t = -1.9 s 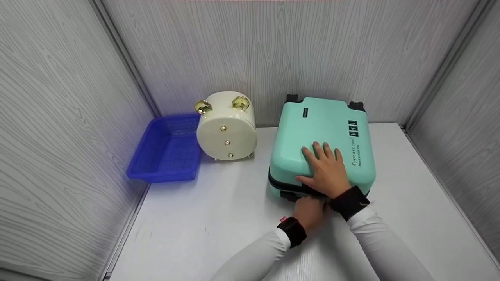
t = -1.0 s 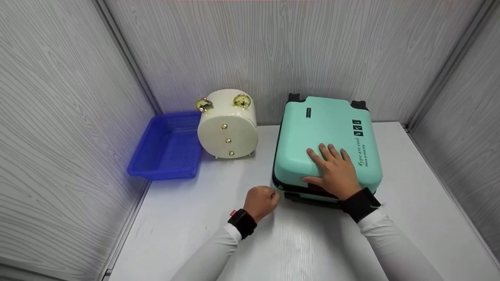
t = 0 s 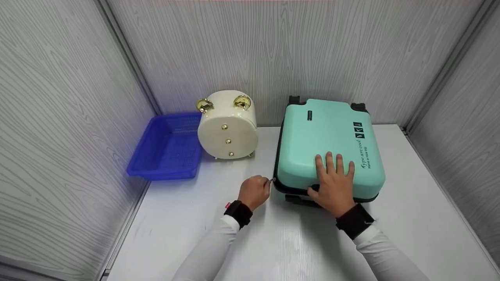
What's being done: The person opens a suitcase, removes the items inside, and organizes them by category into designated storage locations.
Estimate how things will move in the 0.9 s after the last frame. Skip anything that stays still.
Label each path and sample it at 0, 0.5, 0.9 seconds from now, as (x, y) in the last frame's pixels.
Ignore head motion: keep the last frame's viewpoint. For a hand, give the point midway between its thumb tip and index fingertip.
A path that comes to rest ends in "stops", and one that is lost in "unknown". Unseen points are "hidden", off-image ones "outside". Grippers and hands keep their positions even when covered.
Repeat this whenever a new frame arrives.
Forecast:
mint green suitcase: (330, 151) (337, 155) (344, 165)
left hand: (265, 180) (271, 180) (278, 180)
right hand: (310, 169) (325, 176) (352, 187)

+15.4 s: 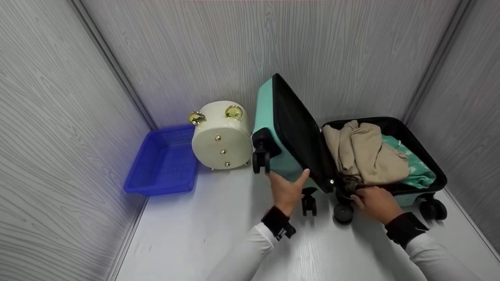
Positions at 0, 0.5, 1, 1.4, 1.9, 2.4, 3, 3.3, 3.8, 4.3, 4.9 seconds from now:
mint green suitcase: (340, 152) (334, 158) (333, 162) (334, 164) stops
blue plastic basket: (163, 161) (163, 161) (163, 161) (163, 161) (163, 161) (163, 161) (163, 161) (163, 161) (163, 161) (163, 161) (128, 189)
left hand: (286, 156) (272, 170) (272, 181) (278, 190) (277, 191) (276, 191) (273, 194) (276, 200) (215, 183) (174, 182) (169, 194)

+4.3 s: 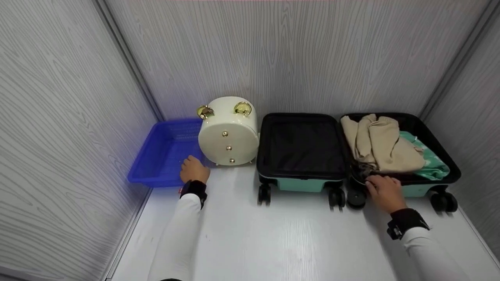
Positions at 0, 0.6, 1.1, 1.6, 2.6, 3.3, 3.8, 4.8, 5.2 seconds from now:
blue plastic basket: (168, 153) (165, 154) (164, 155) (166, 152) (157, 143) (257, 141) (313, 188) (317, 229) (318, 230)
left hand: (195, 160) (189, 171) (188, 173) (184, 172) (170, 175) (238, 204) (261, 236) (263, 263) (269, 269)

